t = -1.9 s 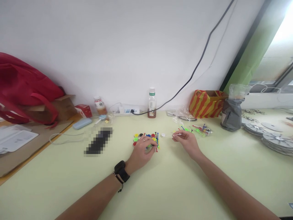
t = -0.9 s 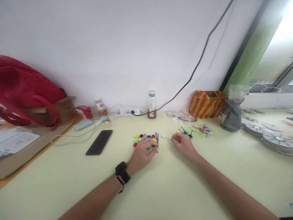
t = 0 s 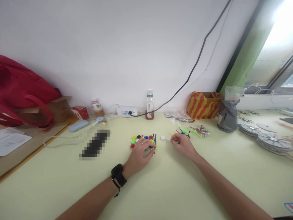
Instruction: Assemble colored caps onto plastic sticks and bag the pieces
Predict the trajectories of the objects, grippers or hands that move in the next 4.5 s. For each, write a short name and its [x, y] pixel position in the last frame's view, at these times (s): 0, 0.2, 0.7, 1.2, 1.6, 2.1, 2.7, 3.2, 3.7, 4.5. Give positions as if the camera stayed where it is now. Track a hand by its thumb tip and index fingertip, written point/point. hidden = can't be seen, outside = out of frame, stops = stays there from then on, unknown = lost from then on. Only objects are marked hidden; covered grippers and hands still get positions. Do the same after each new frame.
white round cap: [163, 138] [163, 138] [163, 138] [161, 159] [156, 150] [156, 147] [158, 150] [157, 149] [158, 153] [158, 148]
white plastic stick: [168, 140] [168, 140] [169, 139] [165, 158] [162, 147] [165, 150] [164, 150] [161, 150] [162, 151] [160, 152]
left hand: [153, 149]/[157, 149] [154, 149]/[157, 148] [154, 150]/[157, 148] [160, 161]/[162, 160] [158, 152]/[158, 150] [161, 154]/[158, 145] [161, 156]/[162, 149] [158, 152]/[160, 148] [159, 155]/[161, 153] [158, 150]/[157, 145]
right hand: [173, 142]/[171, 143] [173, 142]/[172, 143] [174, 142]/[173, 142] [173, 159]/[170, 160] [167, 149]/[168, 153] [164, 149]/[165, 151] [161, 154]/[161, 154] [162, 150]/[164, 150] [162, 151]/[164, 150] [166, 146]/[163, 132]

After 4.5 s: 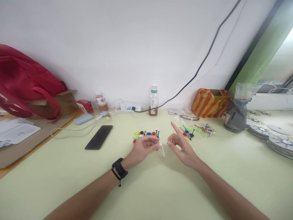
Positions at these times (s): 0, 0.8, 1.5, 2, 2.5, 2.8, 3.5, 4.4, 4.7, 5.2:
white round cap: [161, 145] [161, 144] [163, 141] [170, 139] [170, 139] [169, 143] stops
white plastic stick: [163, 149] [162, 145] [163, 139] [170, 139] [170, 139] [167, 142] [167, 144] stops
blue stick with cap: [187, 131] [187, 131] [187, 131] [187, 131] [184, 134] [183, 136] [177, 141] stops
yellow stick with cap: [181, 135] [181, 135] [181, 135] [179, 136] [177, 136] [177, 141] [174, 144] stops
clear plastic bag: [185, 114] [185, 114] [185, 114] [185, 114] [185, 114] [185, 114] hidden [169, 118] [163, 113] [158, 135]
left hand: [161, 146]/[160, 142] [161, 147]/[160, 143] [159, 144]/[158, 138] [155, 142]/[157, 139] [155, 143]/[158, 141] [156, 144]/[159, 142] [155, 143]/[158, 141] [157, 119]/[155, 117] [152, 113]/[150, 111] [157, 119]/[157, 117]
right hand: [169, 143]/[167, 129] [164, 147]/[163, 145] [167, 142]/[167, 145] [181, 133]/[184, 127] [173, 140]/[173, 133] [174, 144]/[170, 143] unknown

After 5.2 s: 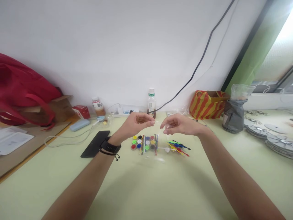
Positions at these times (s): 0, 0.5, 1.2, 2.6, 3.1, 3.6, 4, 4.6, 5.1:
green stick with cap: [174, 145] [174, 145] [174, 145] [174, 145] [174, 145] [174, 145] [174, 145] [172, 143] [172, 127]
clear plastic bag: [156, 141] [162, 138] [158, 120] [158, 132] [158, 126] [161, 127] [160, 120] [148, 116] [153, 128]
left hand: [155, 124]/[155, 122] [156, 126]/[155, 128] [147, 115]/[149, 112] [142, 114]/[165, 127] [152, 119]/[151, 105] [161, 138]/[165, 119] [152, 134]/[154, 113] [140, 118]/[151, 115] [150, 133]/[155, 123]
right hand: [165, 134]/[161, 130] [162, 124]/[162, 121] [163, 116]/[165, 120] [164, 121]/[149, 131] [170, 109]/[154, 121] [162, 113]/[153, 126] [171, 117]/[170, 122] [169, 139]/[164, 139] [175, 123]/[174, 122]

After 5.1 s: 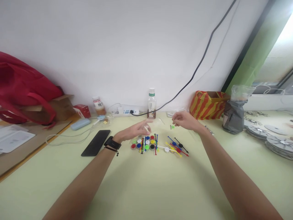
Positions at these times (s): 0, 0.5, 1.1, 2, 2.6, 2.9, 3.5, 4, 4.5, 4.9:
green stick with cap: [172, 126] [165, 120] [146, 141] [149, 140] [149, 140] [151, 138] [151, 132] [147, 125] [152, 127] [148, 125]
black stick with cap: [181, 145] [181, 145] [181, 145] [160, 127] [154, 135] [155, 134] [151, 127] [149, 122] [155, 124] [150, 122]
blue stick with cap: [174, 144] [174, 144] [174, 144] [174, 144] [174, 144] [174, 144] [176, 142] [184, 106] [171, 119] [159, 131]
clear plastic bag: [153, 128] [154, 131] [153, 134] [154, 134] [155, 132] [157, 128] [156, 127] [155, 122] [162, 124] [157, 123]
left hand: [150, 133]/[155, 122] [153, 135]/[159, 128] [153, 136]/[160, 132] [155, 134]/[163, 130] [154, 133]/[163, 129] [151, 121]/[161, 132] [154, 126]/[155, 128] [155, 127]/[154, 122] [160, 128]/[159, 123] [155, 127]/[154, 123]
right hand: [175, 123]/[173, 122] [170, 113]/[170, 112] [176, 140]/[176, 139] [165, 121]/[164, 121] [163, 118]/[164, 124] [168, 122]/[169, 122] [173, 140]/[170, 139] [188, 100]/[189, 100] [174, 111]/[175, 110] [174, 140]/[172, 139]

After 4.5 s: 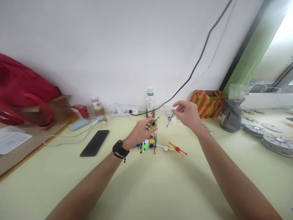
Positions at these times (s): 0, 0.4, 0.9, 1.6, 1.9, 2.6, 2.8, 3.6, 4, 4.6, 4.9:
white round cap: [166, 149] [166, 149] [166, 149] [166, 149] [166, 149] [168, 147] [173, 139] [168, 115] hidden hidden hidden
white plastic stick: [164, 147] [164, 147] [164, 147] [164, 147] [164, 147] [167, 146] [173, 138] [168, 114] hidden hidden hidden
blue stick with cap: [169, 119] [157, 130] [157, 132] [160, 135] [158, 134] [156, 131] [156, 132] [162, 134] [164, 130] [165, 129] [170, 134]
red stick with cap: [177, 149] [177, 149] [175, 129] [167, 121] [161, 130] [159, 128] [158, 128] [165, 130] [166, 127] [166, 126] [168, 130]
yellow stick with cap: [172, 149] [172, 149] [172, 149] [172, 149] [172, 149] [175, 147] [177, 142] [168, 117] [165, 124] [163, 127] [163, 129]
left hand: [158, 128]/[158, 123] [154, 126]/[153, 123] [154, 127]/[153, 124] [157, 130]/[157, 125] [156, 129]/[156, 125] [154, 127]/[153, 124] [153, 127]/[153, 124] [159, 131]/[158, 127] [159, 130]/[156, 126] [159, 128]/[159, 121] [161, 134]/[162, 121]
right hand: [172, 110]/[173, 109] [172, 139]/[171, 138] [179, 126]/[178, 126] [174, 116]/[172, 117] [175, 114]/[174, 116] [166, 150]/[168, 148] [172, 141]/[173, 140] [167, 109]/[172, 111] [162, 115]/[166, 119] [166, 116]/[164, 119] [167, 122]/[163, 124]

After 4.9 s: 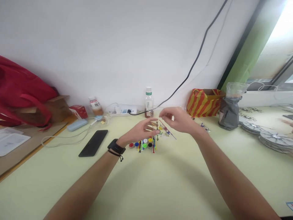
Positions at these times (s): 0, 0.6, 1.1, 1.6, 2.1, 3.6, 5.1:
green stick with cap: hidden hidden hidden hidden hidden [154, 175] [145, 165]
blue stick with cap: [168, 133] [161, 128] [165, 166] [161, 160] [165, 160] [165, 173] [156, 169]
red stick with cap: [166, 130] [159, 125] [163, 158] [162, 158] [162, 157] [162, 169] [154, 165]
yellow stick with cap: [161, 128] [153, 128] [157, 159] [156, 158] [154, 158] [155, 170] [147, 165]
clear plastic bag: [161, 126] [156, 128] [160, 162] [155, 155] [158, 156] [160, 167] [152, 163]
left hand: [159, 134]/[160, 120] [164, 136]/[161, 125] [165, 165]/[163, 153] [162, 157]/[162, 153] [153, 154]/[158, 141] [151, 160]/[145, 157] [147, 143]/[147, 141]
right hand: [165, 121]/[161, 123] [177, 97]/[175, 101] [165, 115]/[165, 119] [161, 156]/[155, 134] [162, 142]/[163, 145] [161, 145]/[163, 145] [164, 144]/[163, 145]

